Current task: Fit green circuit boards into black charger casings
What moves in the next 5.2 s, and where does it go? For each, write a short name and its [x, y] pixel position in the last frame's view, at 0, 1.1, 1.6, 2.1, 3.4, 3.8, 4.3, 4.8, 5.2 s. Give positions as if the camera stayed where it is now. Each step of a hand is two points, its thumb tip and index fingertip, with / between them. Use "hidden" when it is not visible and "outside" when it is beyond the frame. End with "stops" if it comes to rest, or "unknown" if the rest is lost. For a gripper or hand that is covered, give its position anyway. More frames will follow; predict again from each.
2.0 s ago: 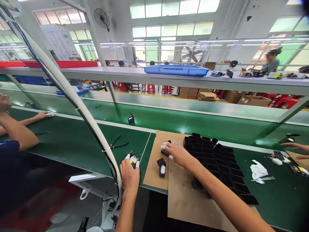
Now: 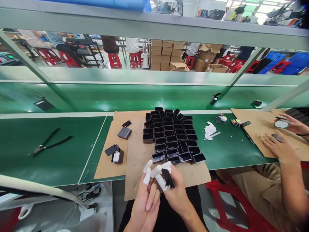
green circuit board with white paste and plug cap: [162, 176] [164, 197] [177, 181] [160, 180] [194, 181] [189, 193] [168, 204] stops
black charger casing: [158, 157] [158, 157] [158, 157] hidden [163, 162] [150, 183] [153, 196] stops
right hand: [157, 176]/[156, 178] [154, 207]/[155, 201] [194, 191]/[165, 162] [176, 202]/[165, 163] [190, 186]/[195, 171] [193, 214]/[187, 175] outside/[168, 186] outside/[167, 186] outside/[169, 189]

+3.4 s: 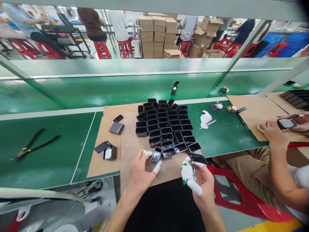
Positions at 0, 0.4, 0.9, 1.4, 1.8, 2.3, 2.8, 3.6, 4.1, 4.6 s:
green circuit board with white paste and plug cap: [188, 171] [181, 185] [154, 202] [154, 201] [155, 200] [155, 199] [155, 198] [160, 207] [154, 203] [152, 203]
black charger casing: [156, 155] [141, 180] [141, 195] [141, 195] [143, 196] [144, 195] [143, 194] [146, 197] [141, 197] [142, 198]
left hand: [158, 163]/[154, 157] [134, 181]/[141, 166] [137, 192]/[145, 177] [139, 192]/[147, 176] [141, 191]/[149, 177] [143, 190]/[151, 174] [143, 188]/[151, 173] [141, 191]/[149, 176] [140, 195]/[149, 177] [141, 195]/[149, 176]
right hand: [184, 177]/[189, 162] [185, 208]/[180, 167] outside/[157, 184] outside/[156, 184] outside/[158, 186] [150, 229]/[158, 184] [150, 223]/[157, 182] outside/[165, 189] [148, 230]/[157, 190] [147, 224]/[154, 190]

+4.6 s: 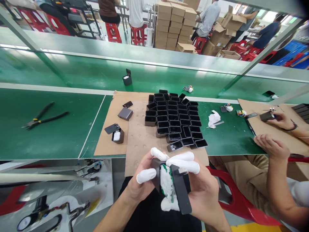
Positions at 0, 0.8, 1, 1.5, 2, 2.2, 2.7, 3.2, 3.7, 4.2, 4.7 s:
green circuit board with white paste and plug cap: [167, 182] [168, 176] [168, 176] [168, 174] [158, 179] [162, 170] [159, 154] [156, 156] [152, 152] [139, 141] [140, 137]
black charger casing: [158, 176] [159, 173] [159, 172] [161, 172] [156, 183] [162, 175] [158, 171] [157, 168] [152, 163] [140, 144] [141, 140]
left hand: [155, 174]/[162, 159] [158, 169]/[164, 158] [158, 167]/[163, 157] [158, 166]/[166, 155] [158, 157]/[171, 168] [149, 159]/[162, 156] [159, 190]/[146, 156] [149, 163]/[153, 157] [145, 162]/[148, 155] [136, 150]/[138, 145] [138, 146]/[141, 142]
right hand: [159, 200]/[171, 170] [162, 193]/[172, 163] [162, 193]/[173, 163] [157, 197]/[168, 158] [160, 186]/[161, 165] [160, 176]/[165, 163] [169, 177]/[166, 156] [164, 155]/[160, 158] [156, 145]/[157, 156] [183, 160]/[171, 157] [197, 166]/[185, 164]

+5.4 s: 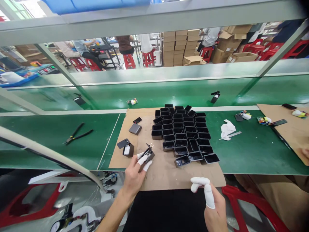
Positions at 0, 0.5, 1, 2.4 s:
left hand: [148, 161]/[148, 156] [145, 160]/[149, 157] [148, 158]/[148, 159] [145, 160]/[143, 152]

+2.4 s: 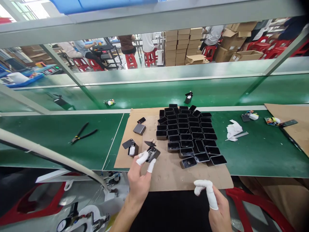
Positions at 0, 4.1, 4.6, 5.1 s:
black charger casing: [153, 155] hidden hidden [149, 162]

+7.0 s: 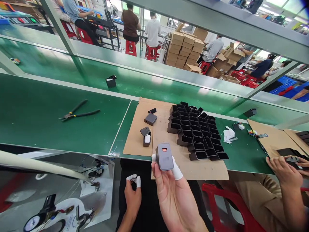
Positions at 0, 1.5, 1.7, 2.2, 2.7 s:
green circuit board with white paste and plug cap: hidden [166, 148] [167, 146] [167, 142] [166, 142]
black charger casing: [165, 157] [172, 163] [173, 167] [168, 145] [167, 144]
right hand: [168, 161]/[166, 151] [176, 161]/[161, 158] [175, 162]/[162, 157] [169, 148]/[168, 142] [170, 149]/[166, 143]

